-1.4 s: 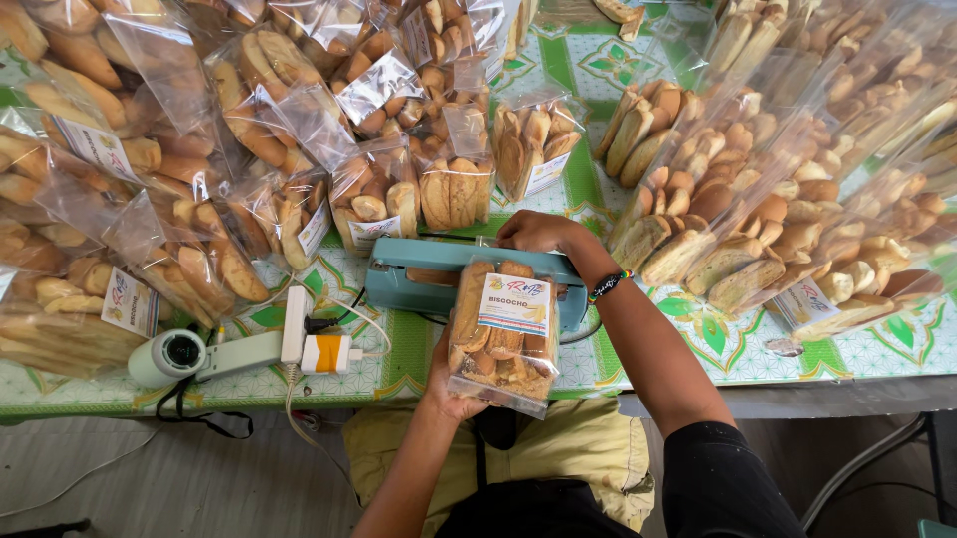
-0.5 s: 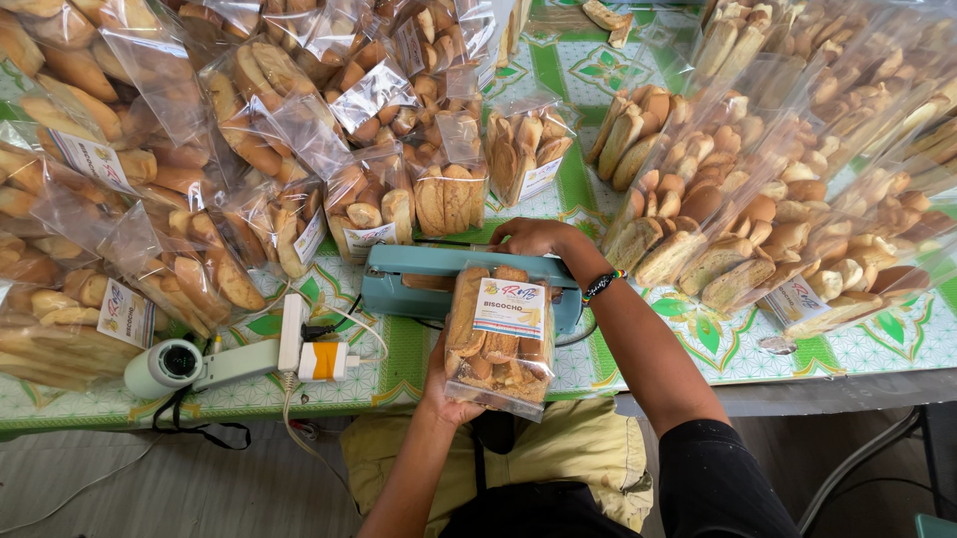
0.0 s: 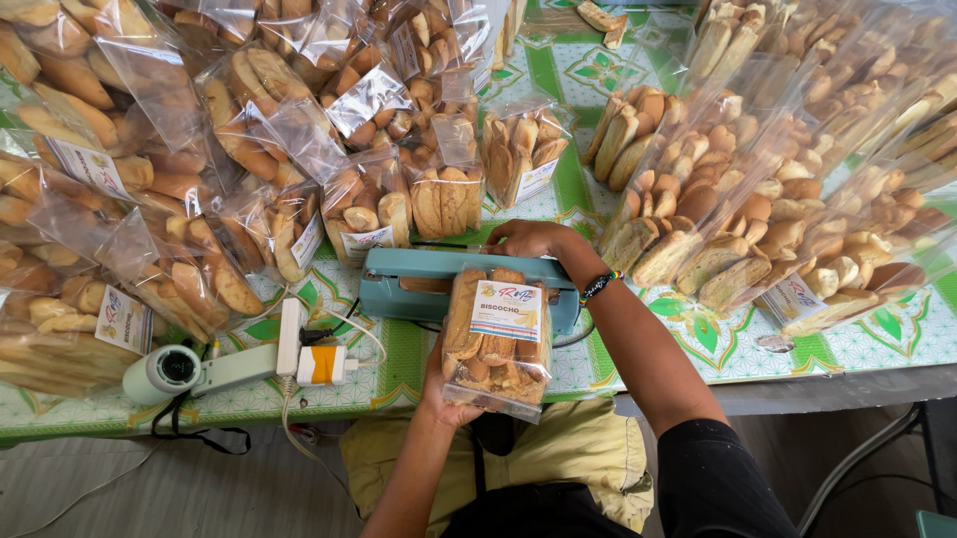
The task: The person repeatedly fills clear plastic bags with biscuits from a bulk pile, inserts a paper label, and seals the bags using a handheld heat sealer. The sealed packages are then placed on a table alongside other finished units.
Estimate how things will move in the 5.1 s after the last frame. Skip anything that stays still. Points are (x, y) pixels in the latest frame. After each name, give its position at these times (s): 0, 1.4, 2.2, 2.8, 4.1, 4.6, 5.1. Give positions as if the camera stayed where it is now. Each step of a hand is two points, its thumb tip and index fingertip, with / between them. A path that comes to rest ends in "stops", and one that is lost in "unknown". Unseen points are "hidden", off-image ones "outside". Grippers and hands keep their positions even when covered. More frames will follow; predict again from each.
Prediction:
teal heat sealer: (437, 287) (460, 277) stops
labelled clear bag of biscuits: (498, 341) (497, 363) (502, 368) (495, 372) (522, 383) (498, 314) outside
left hand: (444, 322)/(498, 318) (449, 338)/(489, 325) (495, 361)/(486, 331) (461, 355)/(466, 350) (518, 368)/(457, 295) (382, 373)/(396, 313) (417, 381)/(411, 356)
right hand: (484, 254)/(491, 248) (478, 231)/(471, 218) (508, 340)/(507, 330) (542, 350)/(538, 340) (514, 339)/(523, 319) (520, 151)/(507, 167) outside

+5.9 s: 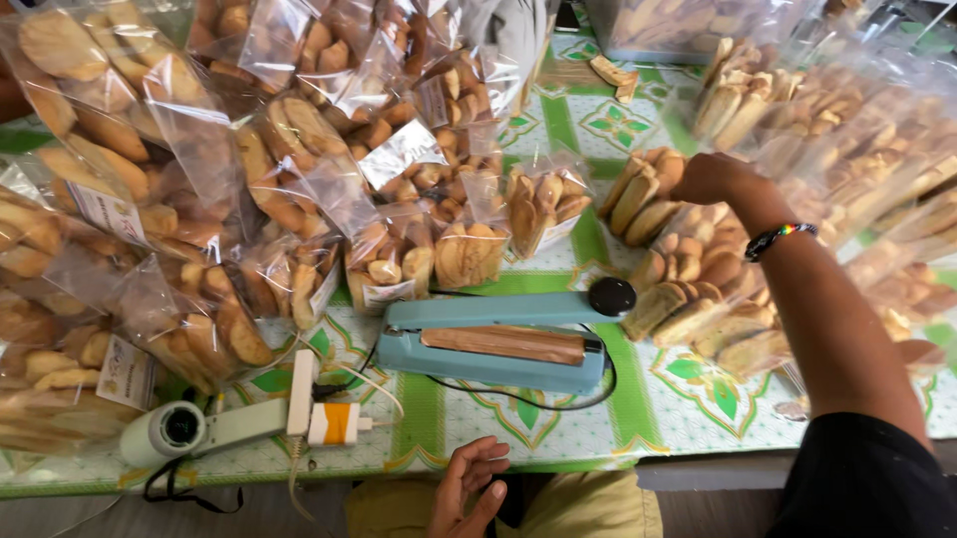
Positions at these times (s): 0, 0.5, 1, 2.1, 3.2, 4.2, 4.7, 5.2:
labelled clear bag of biscuits: (649, 194) (683, 198) (668, 397) (548, 429) (543, 458) (546, 457) (542, 455) (549, 481)
left hand: (499, 482)/(492, 442) (493, 488)/(480, 444) (434, 508)/(427, 400) (479, 400)/(490, 357) (469, 379)/(479, 376) (467, 375)/(478, 376) (481, 381)/(485, 377) (496, 433)/(501, 441)
right hand: (664, 189)/(690, 172) (710, 92)/(718, 94) (735, 106)/(745, 119) (559, 354)/(530, 343) (556, 396)/(551, 375) (569, 380)/(556, 379) (552, 372)/(547, 373) (563, 422)/(561, 426)

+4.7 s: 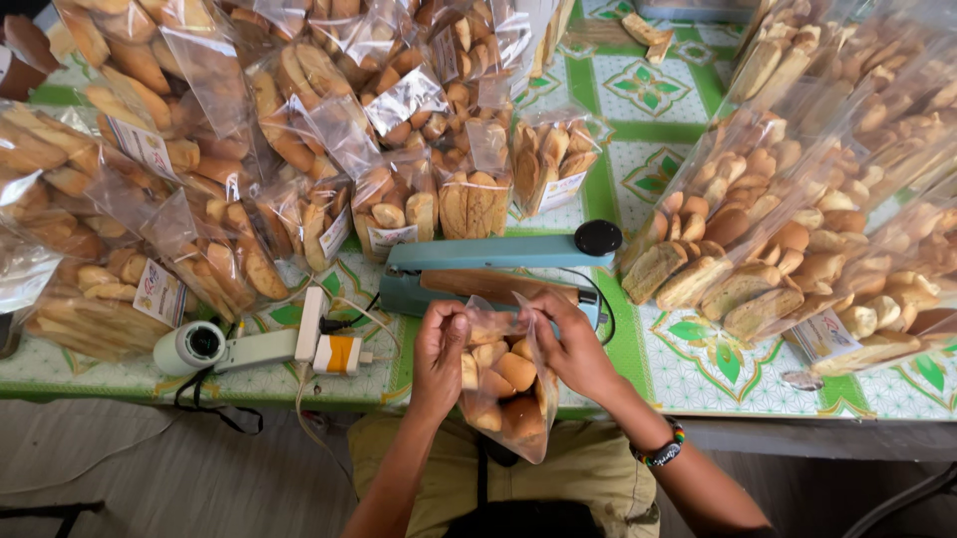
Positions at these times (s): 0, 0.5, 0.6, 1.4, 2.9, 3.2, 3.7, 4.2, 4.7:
labelled clear bag of biscuits: (504, 380) (510, 407) (509, 403) (506, 373) stops
left hand: (462, 320)/(468, 317) (471, 365)/(473, 371) (469, 364)/(473, 370) (480, 367)/(490, 358) (469, 339)/(488, 358) (473, 345)/(497, 357) (495, 363)/(501, 356) (487, 356)/(497, 362) (491, 373)/(476, 368)
right hand: (534, 317)/(529, 318) (538, 362)/(534, 364) (540, 359)/(529, 360) (535, 371)/(532, 367) (526, 360)/(520, 352) (520, 360)/(517, 346) (518, 370)/(522, 360) (528, 368)/(571, 352) (515, 361)/(554, 334)

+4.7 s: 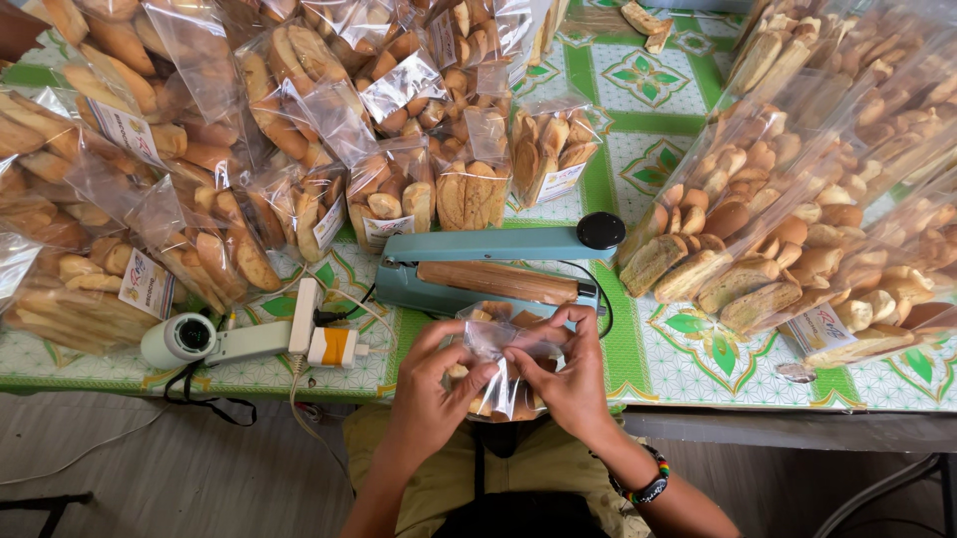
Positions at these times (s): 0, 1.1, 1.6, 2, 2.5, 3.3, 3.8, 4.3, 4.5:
labelled clear bag of biscuits: (504, 366) (499, 370) (498, 373) (501, 371) (502, 375) (540, 387) (526, 335) (530, 345) (523, 343)
left hand: (488, 364)/(472, 359) (477, 359)/(444, 332) (486, 371)/(460, 334) (485, 369)/(473, 346) (487, 372)/(475, 355) (480, 368)/(526, 369) (474, 319)/(520, 322) (475, 332)/(523, 332) (472, 331)/(519, 331)
right hand: (511, 351)/(551, 323) (510, 363)/(543, 334) (509, 369)/(531, 333) (508, 371)/(527, 337) (511, 380)/(509, 370) (556, 313)/(552, 308) (549, 281)/(540, 267) (570, 222)/(556, 249) (589, 183)/(566, 196)

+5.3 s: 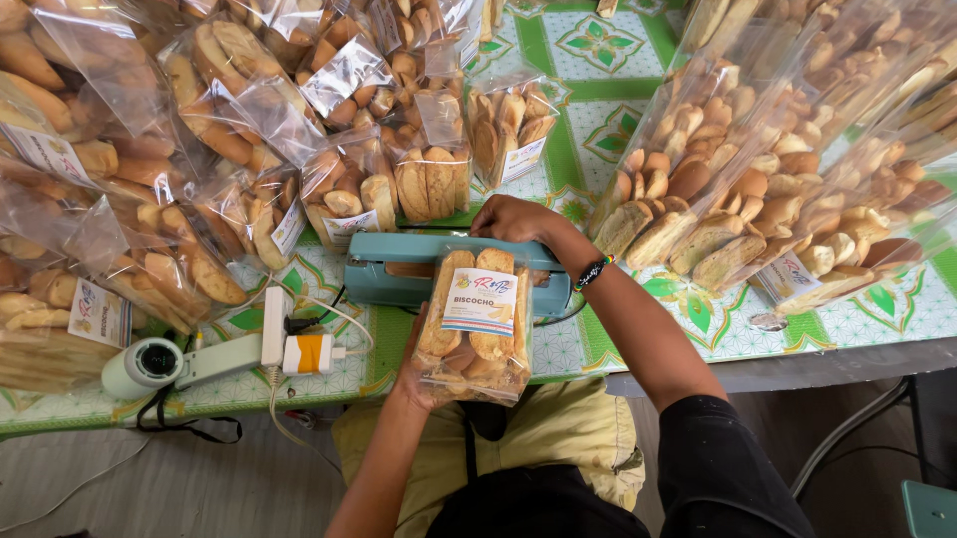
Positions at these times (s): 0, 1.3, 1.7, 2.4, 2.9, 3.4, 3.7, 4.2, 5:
teal heat sealer: (426, 272) (426, 271) (424, 272) (423, 270) (425, 271) (445, 267) stops
labelled clear bag of biscuits: (477, 321) (476, 323) (475, 324) (475, 320) (477, 324) (486, 362) (483, 386) (477, 355) (489, 361)
left hand: (426, 306)/(472, 301) (425, 306)/(465, 307) (426, 306)/(473, 302) (426, 306)/(469, 304) (429, 306)/(469, 301) (436, 336)/(476, 321) (438, 386)/(457, 307) (462, 344)/(458, 339) (499, 353)/(425, 288)
right hand: (477, 239)/(475, 240) (478, 243)/(475, 240) (478, 244)/(473, 240) (475, 240)/(472, 237) (478, 240)/(474, 236) (452, 219)/(444, 216) (499, 310)/(489, 298) (494, 343)/(489, 331) (493, 330)/(484, 313)

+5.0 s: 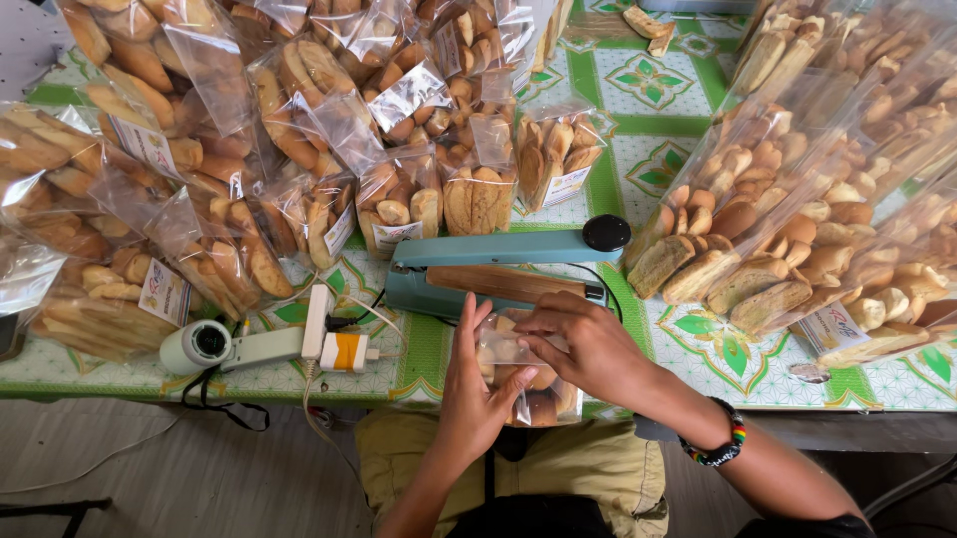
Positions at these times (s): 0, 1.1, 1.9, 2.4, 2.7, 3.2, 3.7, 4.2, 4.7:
labelled clear bag of biscuits: (526, 374) (514, 393) (515, 98) (454, 23) (475, 50) stops
labelled clear bag of biscuits: (683, 242) (683, 242) (683, 242) (683, 242) (683, 242) (683, 242) (715, 240) (605, 361) (478, 342)
left hand: (534, 369)/(469, 298) (521, 382)/(475, 304) (425, 365)/(410, 330) (415, 383)/(403, 356) (423, 386)/(413, 362) (399, 392)/(424, 392) (437, 391)/(444, 390) (544, 461)/(508, 311) (499, 419)/(415, 324)
right hand: (531, 345)/(522, 328) (522, 358)/(534, 347) outside (494, 55)/(503, 59) (531, 116)/(536, 109) (654, 144)/(705, 124) (812, 188)/(822, 176) (719, 233)/(700, 231) (550, 253)/(500, 225)

